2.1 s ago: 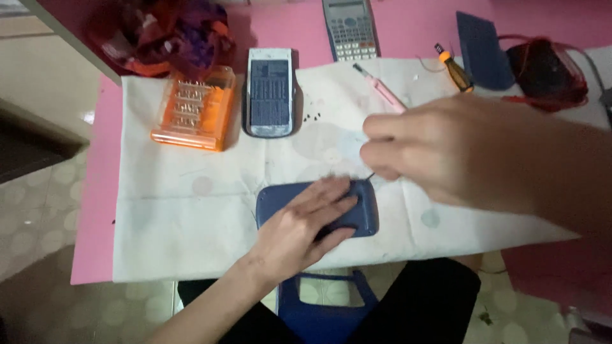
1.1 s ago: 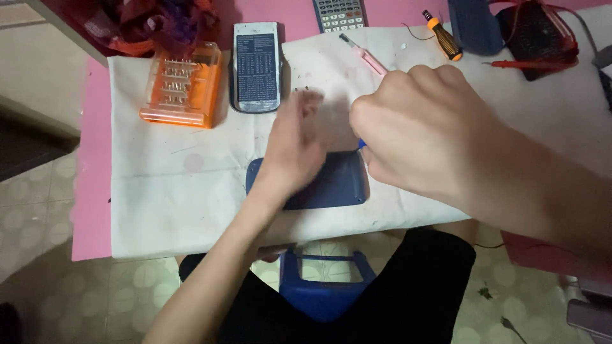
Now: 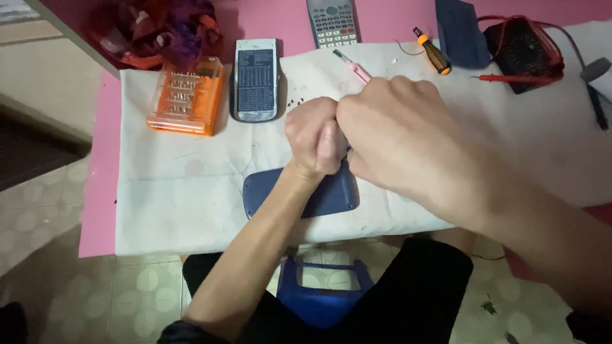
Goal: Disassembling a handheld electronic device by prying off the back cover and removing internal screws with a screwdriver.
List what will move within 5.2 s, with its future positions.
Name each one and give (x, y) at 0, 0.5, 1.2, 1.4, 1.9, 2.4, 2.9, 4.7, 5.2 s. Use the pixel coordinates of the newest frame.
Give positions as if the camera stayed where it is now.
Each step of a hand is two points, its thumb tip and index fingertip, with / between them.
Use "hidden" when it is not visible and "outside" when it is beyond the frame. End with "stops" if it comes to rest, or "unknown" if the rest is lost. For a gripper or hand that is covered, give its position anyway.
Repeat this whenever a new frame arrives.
blue and grey screwdriver: hidden hidden (359, 116) (354, 129) (345, 119) (341, 129) (364, 129) (433, 76) (448, 78)
left hand: (326, 123)/(333, 129) (315, 147)/(320, 143) (349, 147)/(343, 151) (351, 150)/(348, 149) (340, 152)/(315, 168) (321, 161)/(323, 144) (325, 129)/(334, 126) (283, 161)/(288, 154) (274, 214)/(274, 192)
right hand: (378, 134)/(378, 145) (362, 132)/(361, 141) (327, 132)/(300, 119) (322, 102)/(290, 106) (299, 87)/(334, 145) (332, 49)/(335, 116) (384, 81)/(366, 97) (459, 41)/(474, 70) unknown

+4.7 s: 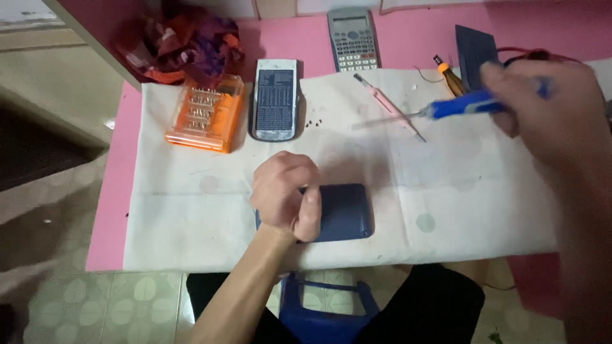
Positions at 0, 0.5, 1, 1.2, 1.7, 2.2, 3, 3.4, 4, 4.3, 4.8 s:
blue and grey screwdriver: (459, 106) (473, 108) (485, 110) (362, 108) (390, 127) (419, 146) hidden hidden (416, 242) (410, 243) (402, 250)
tiny black screw: (321, 121) (321, 121) (321, 121) (321, 121) (322, 122) hidden hidden hidden hidden hidden (370, 228)
left hand: (310, 188)/(313, 181) (292, 239)/(293, 215) (358, 267)/(332, 206) (357, 266)/(332, 208) (352, 255)/(332, 208) (348, 254)/(330, 209) stops

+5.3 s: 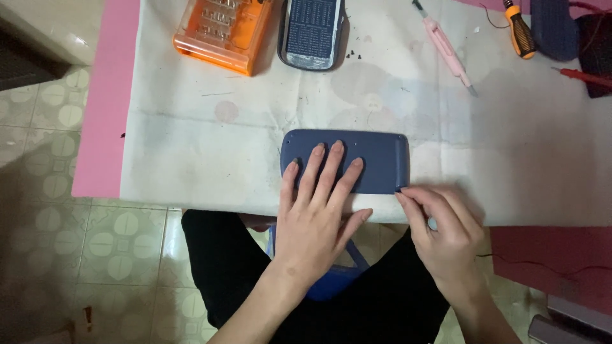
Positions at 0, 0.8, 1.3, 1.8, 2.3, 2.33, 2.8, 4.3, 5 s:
blue and grey screwdriver: (432, 223) (433, 227) (432, 233) (512, 239) (503, 197) (503, 197) (500, 196) (491, 160) (486, 174)
left hand: (371, 208)/(359, 159) (370, 208)/(359, 160) (370, 209)/(360, 159) (371, 208)/(360, 160) (370, 206)/(375, 164) stops
right hand: (402, 192)/(405, 192) (395, 199)/(402, 193) (398, 201)/(402, 192) (460, 205)/(470, 199) outside/(602, 185) outside/(601, 184) (611, 207)/(602, 188) (523, 116)/(524, 115) (487, 135)/(481, 101)

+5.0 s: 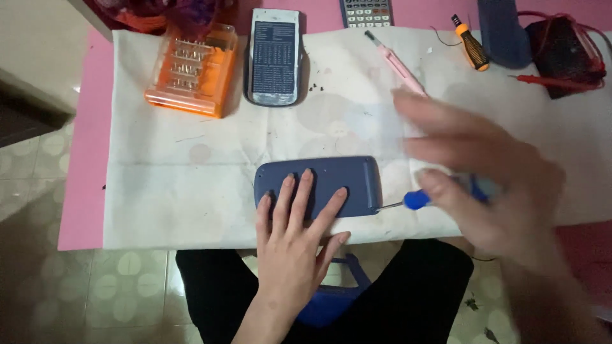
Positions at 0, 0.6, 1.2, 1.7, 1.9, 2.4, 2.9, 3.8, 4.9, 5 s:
blue and grey screwdriver: (426, 198) (426, 205) (420, 219) (403, 196) (415, 190) (424, 219) (428, 197) (439, 216) (400, 184) (405, 193)
left hand: (346, 231)/(343, 190) (346, 230)/(342, 189) (346, 230)/(342, 190) (346, 229)/(341, 189) (346, 229)/(342, 190) (346, 229)/(342, 190) (346, 229)/(341, 189) (345, 228)/(342, 189) (344, 202)/(354, 172) (343, 202)/(359, 174)
right hand: (423, 162)/(411, 131) (422, 194)/(443, 178) (399, 258)/(460, 211) (499, 170)/(432, 163) (453, 194)/(438, 146) (429, 189)/(459, 186) (463, 181)/(426, 184) (483, 250)/(425, 211) (402, 204)/(373, 192) (405, 210)/(385, 195)

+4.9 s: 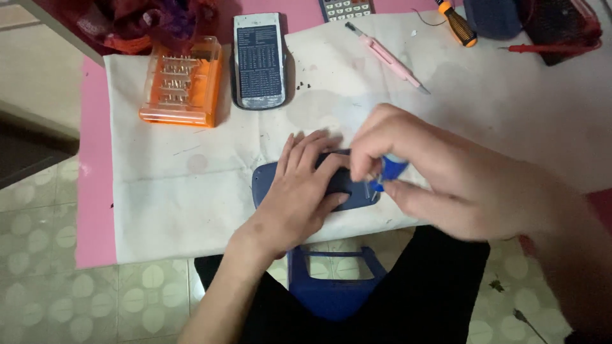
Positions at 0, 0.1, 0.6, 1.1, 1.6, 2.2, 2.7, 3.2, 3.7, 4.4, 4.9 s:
blue and grey screwdriver: (388, 172) (396, 180) (405, 189) (399, 211) (414, 189) (408, 199) (395, 184) (420, 177) (408, 214) (399, 214) (417, 205)
dark blue calculator body: (317, 182) (316, 181) (317, 183) (321, 189) (325, 187) (327, 189) (323, 193) (321, 185) (327, 189) (323, 197) (323, 178)
left hand: (344, 195)/(350, 165) (342, 195)/(355, 166) (344, 199)/(358, 159) (390, 223)/(426, 144) (409, 214)/(403, 189) (397, 207)/(412, 189) (395, 206)/(399, 176) (406, 200)/(418, 180) (401, 217)/(407, 214) (383, 190)/(396, 188) (349, 205)/(352, 190)
right hand: (393, 191)/(362, 183) (398, 197)/(376, 184) (400, 167)/(455, 158) (401, 230)/(363, 201) (437, 211)/(437, 189) (384, 215)/(471, 197) (395, 196)/(417, 166) (453, 180)/(414, 163) (388, 251)/(436, 209) (441, 214)/(420, 194) (412, 217)/(467, 212)

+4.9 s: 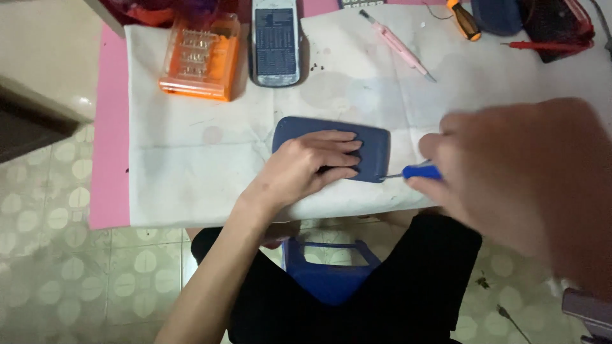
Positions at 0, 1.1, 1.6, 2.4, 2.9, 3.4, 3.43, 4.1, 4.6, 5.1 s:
blue and grey screwdriver: (419, 172) (441, 167) (416, 171) (432, 174) (396, 167) (397, 175) (400, 172) (498, 142) (336, 55) (326, 61)
dark blue calculator body: (331, 149) (326, 147) (328, 147) (327, 147) (327, 146) (326, 149) (326, 147) (328, 149) (348, 151) (349, 150)
left hand: (355, 175)/(358, 163) (351, 172)/(356, 166) (353, 172)/(357, 164) (352, 171)/(358, 163) (351, 173)/(356, 164) (350, 173)/(355, 166) (350, 173)/(355, 166) (354, 174)/(357, 162) (376, 169)/(375, 163) (372, 166)/(376, 149)
right hand: (414, 183)/(465, 178) (438, 176)/(448, 168) (455, 164)/(425, 168) (430, 191)/(437, 163) (421, 153)/(422, 155) (412, 179)/(433, 176) (415, 179)/(436, 177) (491, 149)/(490, 169) (328, 70)/(330, 58) (325, 72)/(321, 61)

